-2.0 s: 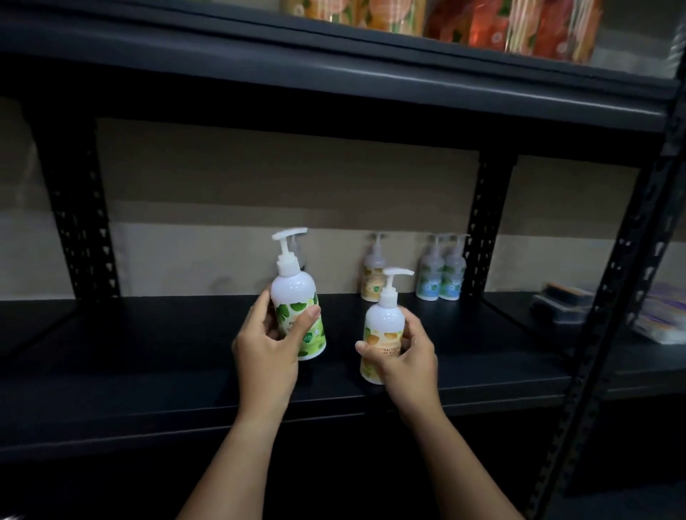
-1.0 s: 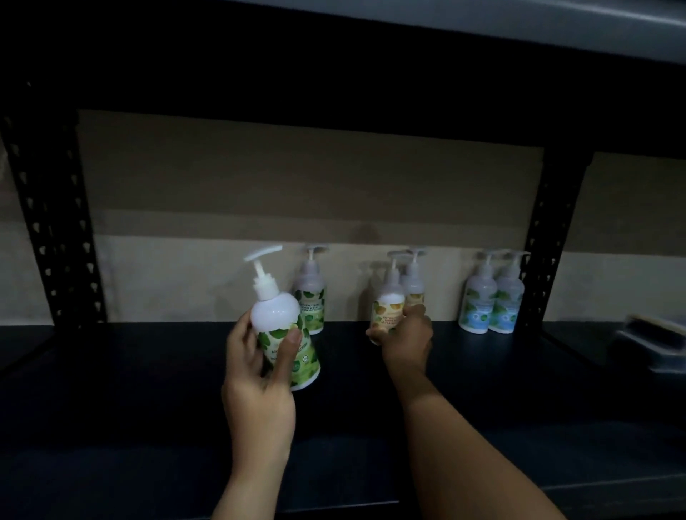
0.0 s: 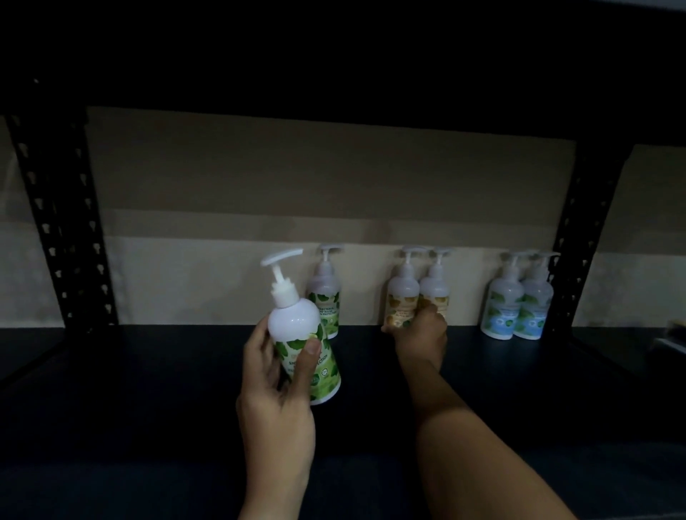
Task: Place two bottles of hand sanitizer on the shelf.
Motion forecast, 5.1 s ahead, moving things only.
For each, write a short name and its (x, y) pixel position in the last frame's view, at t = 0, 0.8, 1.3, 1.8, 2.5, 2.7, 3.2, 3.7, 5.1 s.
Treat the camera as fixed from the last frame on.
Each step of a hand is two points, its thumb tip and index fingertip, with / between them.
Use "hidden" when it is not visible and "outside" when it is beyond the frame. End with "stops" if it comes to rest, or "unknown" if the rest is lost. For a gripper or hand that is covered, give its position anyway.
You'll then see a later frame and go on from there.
white pump bottle with green label: (303, 346) (298, 358) (300, 347) (290, 309) (291, 303) stops
left hand: (312, 349)/(278, 314) (303, 350)/(280, 320) (300, 345)/(281, 317) (291, 313)/(278, 298) (295, 307)/(284, 293) (297, 314)/(277, 291) (297, 338)/(264, 300) (387, 494)/(379, 475) outside
right hand: (382, 330)/(411, 319) (334, 371)/(345, 353) (336, 374)/(344, 351) (334, 372)/(342, 349) (333, 371)/(341, 347) (333, 371)/(341, 348) (333, 375)/(341, 356) (400, 484)/(393, 451) outside

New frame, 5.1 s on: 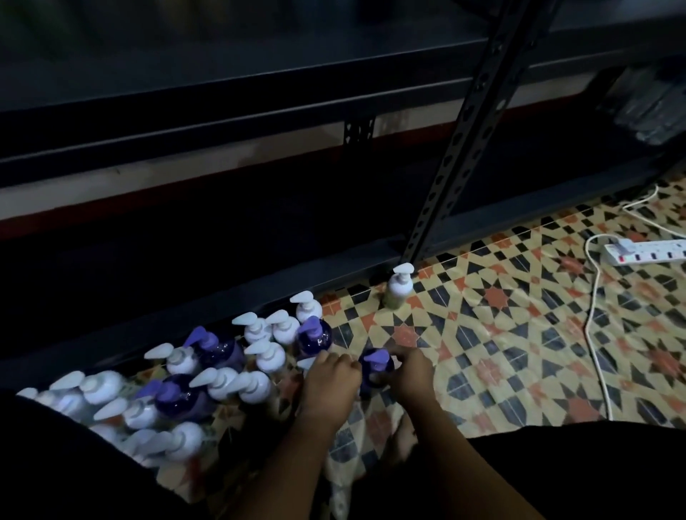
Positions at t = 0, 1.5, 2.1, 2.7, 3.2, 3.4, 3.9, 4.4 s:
white pump bottle with blue label: (313, 377) (283, 418) (277, 376) (262, 370) (215, 362) (164, 351) hidden hidden
purple pump bottle: (374, 371) outside outside outside hidden hidden hidden hidden
left hand: (345, 376)/(349, 358) (295, 317)/(294, 349) (295, 324)/(299, 323) (275, 338)/(272, 308) (260, 342)/(220, 302) (219, 328)/(166, 273) unknown
right hand: (377, 386)/(376, 363) (374, 344)/(392, 339) (360, 348)/(370, 319) (339, 355)/(353, 308) (279, 371)/(312, 308) (254, 352)/(284, 278) outside unknown

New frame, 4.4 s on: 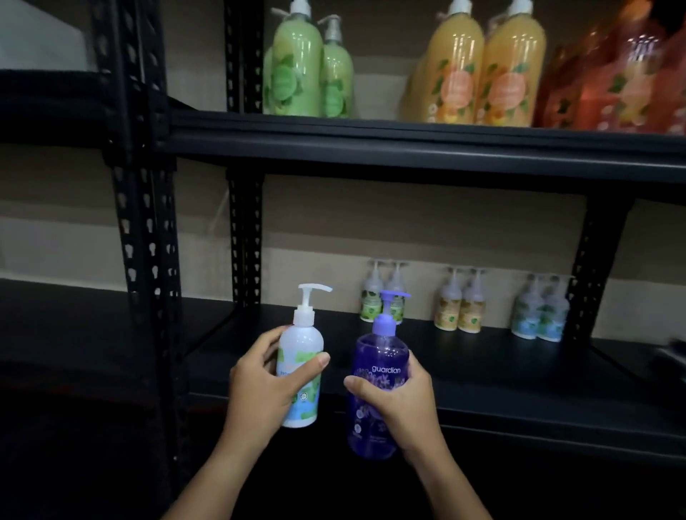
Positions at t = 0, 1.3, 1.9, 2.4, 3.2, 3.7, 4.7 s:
white pump bottle with blue label: (299, 374) (271, 336) (261, 320) (258, 317) (258, 315) (275, 321) (325, 351)
purple pump bottle: (377, 392) (327, 330) (322, 295) (320, 291) stops
left hand: (326, 365)/(303, 334) (288, 328)/(271, 308) (273, 312)/(258, 300) (269, 310)/(254, 298) (270, 309)/(255, 296) (291, 312)/(275, 298) (334, 371)/(318, 327)
right hand: (347, 387)/(372, 357) (298, 354)/(335, 318) (300, 318)/(331, 297) (299, 312)/(330, 294) (298, 313)/(329, 295) (325, 337)/(337, 316) (425, 382)/(429, 365)

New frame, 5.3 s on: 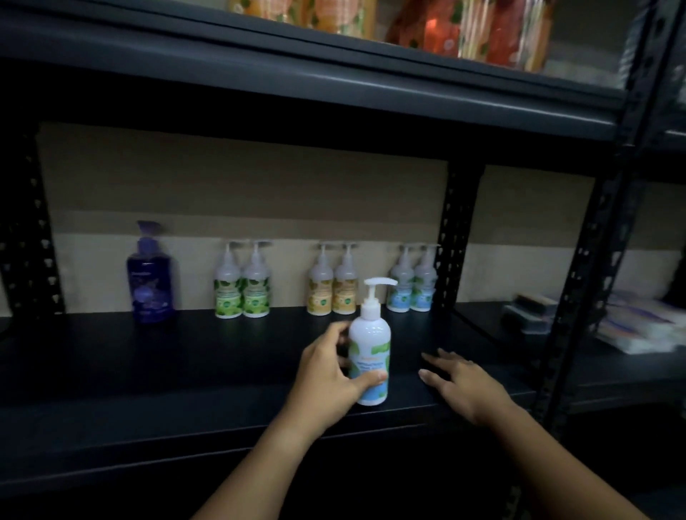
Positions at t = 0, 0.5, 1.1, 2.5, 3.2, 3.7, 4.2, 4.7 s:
white pump bottle with blue label: (370, 357) (440, 329) (435, 300) stops
left hand: (383, 375)/(363, 329) (458, 341)/(431, 305) (450, 315)/(427, 298) (456, 313)/(422, 298) (452, 362)/(448, 366) outside outside outside
right hand: (421, 370)/(422, 351) (459, 349)/(455, 332) (458, 343)/(453, 326) (460, 342)/(454, 327) (465, 366)/(466, 370) outside outside outside

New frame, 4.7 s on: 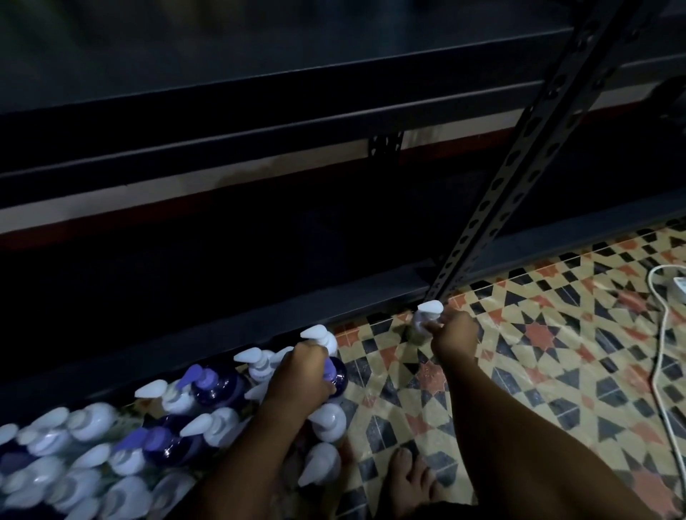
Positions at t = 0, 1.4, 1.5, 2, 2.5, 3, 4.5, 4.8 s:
purple pump bottle: (332, 376) outside outside outside outside outside hidden hidden
white pump bottle with green label: (426, 325) outside outside outside outside outside hidden hidden
left hand: (327, 373)/(323, 366) (23, 484)/(100, 487) outside outside outside/(66, 482) outside/(33, 488) unknown
right hand: (426, 323)/(432, 318) (170, 459)/(163, 465) (149, 477)/(145, 484) outside/(221, 450) (156, 508)/(182, 460) outside/(207, 450) unknown

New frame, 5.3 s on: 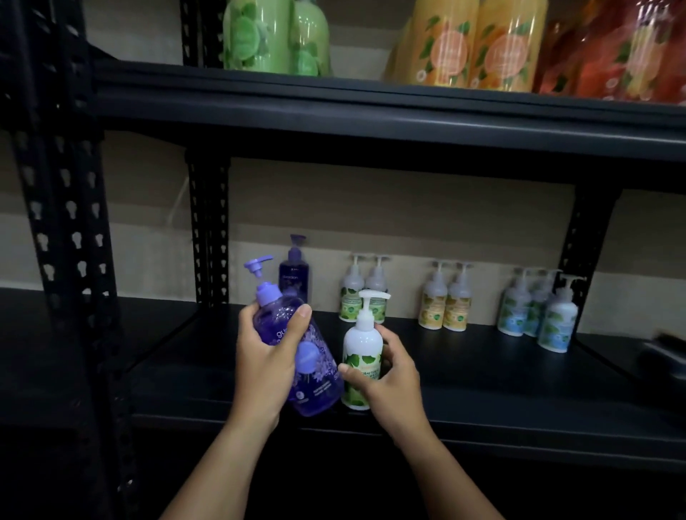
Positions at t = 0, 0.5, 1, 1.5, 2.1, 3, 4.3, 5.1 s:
purple pump bottle: (299, 355) (278, 333) (269, 336) (269, 337) (268, 339) (252, 346) (261, 288) (264, 284)
white pump bottle with green label: (361, 366) (355, 325) (351, 311) stops
left hand: (309, 310)/(285, 301) (275, 299)/(246, 289) (268, 308)/(241, 291) (271, 309)/(242, 292) (270, 311)/(243, 292) (271, 318)/(249, 288) (261, 281)/(251, 261) (260, 280)/(245, 256)
right hand: (339, 371)/(365, 326) (336, 339)/(363, 314) (336, 329)/(359, 307) (339, 326)/(361, 308) (335, 323)/(359, 312) (297, 338)/(311, 311) (276, 350)/(284, 334) (276, 350)/(285, 333)

